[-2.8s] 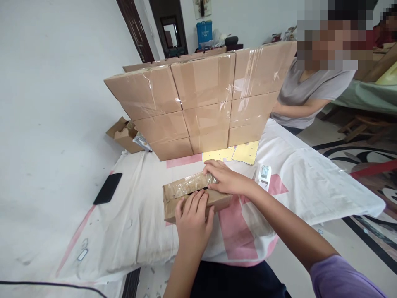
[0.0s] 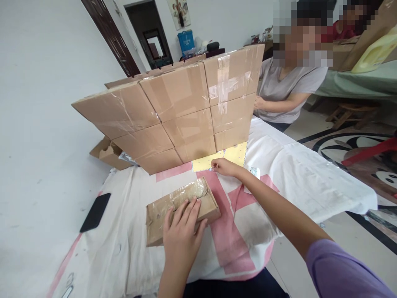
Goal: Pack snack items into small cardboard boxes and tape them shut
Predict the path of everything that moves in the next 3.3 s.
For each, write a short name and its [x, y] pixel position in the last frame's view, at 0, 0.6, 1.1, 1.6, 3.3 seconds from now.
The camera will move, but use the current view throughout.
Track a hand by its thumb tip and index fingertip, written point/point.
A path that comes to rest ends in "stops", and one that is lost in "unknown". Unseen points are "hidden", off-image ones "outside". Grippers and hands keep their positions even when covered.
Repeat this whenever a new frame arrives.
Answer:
small taped cardboard box: [182, 212] [180, 213] [181, 212] [177, 217] [254, 184]
small white label sticker: [212, 169] [212, 202] [212, 205] [207, 220] hidden
left hand: [200, 217]/[201, 201] [193, 224]/[196, 208] [194, 223]/[197, 207] [207, 228]/[190, 216] [272, 221]/[284, 219]
right hand: [214, 170]/[215, 171] [211, 200]/[213, 206] [209, 201]/[211, 208] [207, 215]/[203, 197] [297, 222]/[299, 193]

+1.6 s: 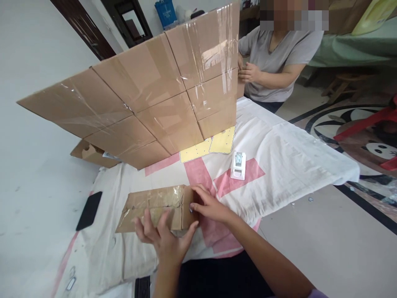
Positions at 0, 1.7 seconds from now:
small taped cardboard box: [158, 210] [228, 172]
left hand: [191, 217]/[169, 209] [249, 206]/[255, 205]
right hand: [191, 204]/[186, 187] [270, 206]/[275, 176]

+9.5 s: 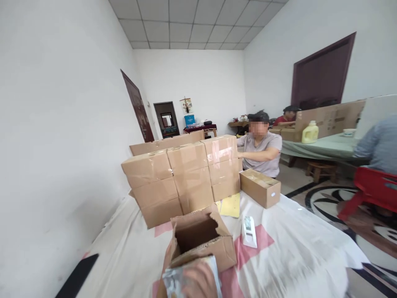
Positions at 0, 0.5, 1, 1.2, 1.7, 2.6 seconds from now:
white and silver snack pouch: hidden [189, 293] [195, 217] [188, 221] [199, 240] [203, 237]

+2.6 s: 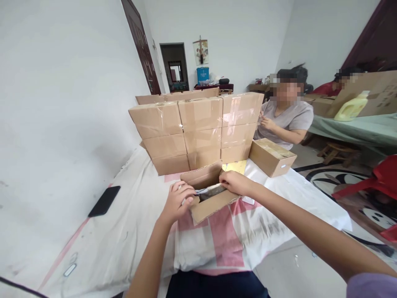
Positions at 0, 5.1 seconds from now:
right hand: [223, 184]/[222, 188] [259, 189]/[256, 185]

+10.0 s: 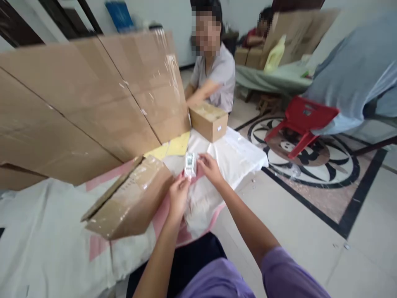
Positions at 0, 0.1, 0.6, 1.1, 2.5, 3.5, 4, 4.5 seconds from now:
small cardboard box with torn flaps: [130, 199] [130, 199] [130, 199] [125, 197] [136, 195] [137, 199] [140, 193] [133, 195]
right hand: [196, 157]/[195, 152] [194, 167]/[191, 165] [170, 190]/[170, 196] [120, 194]/[126, 195] [122, 195]/[125, 194] [131, 195]/[126, 184] [159, 135]/[158, 137] [162, 144]/[163, 146]

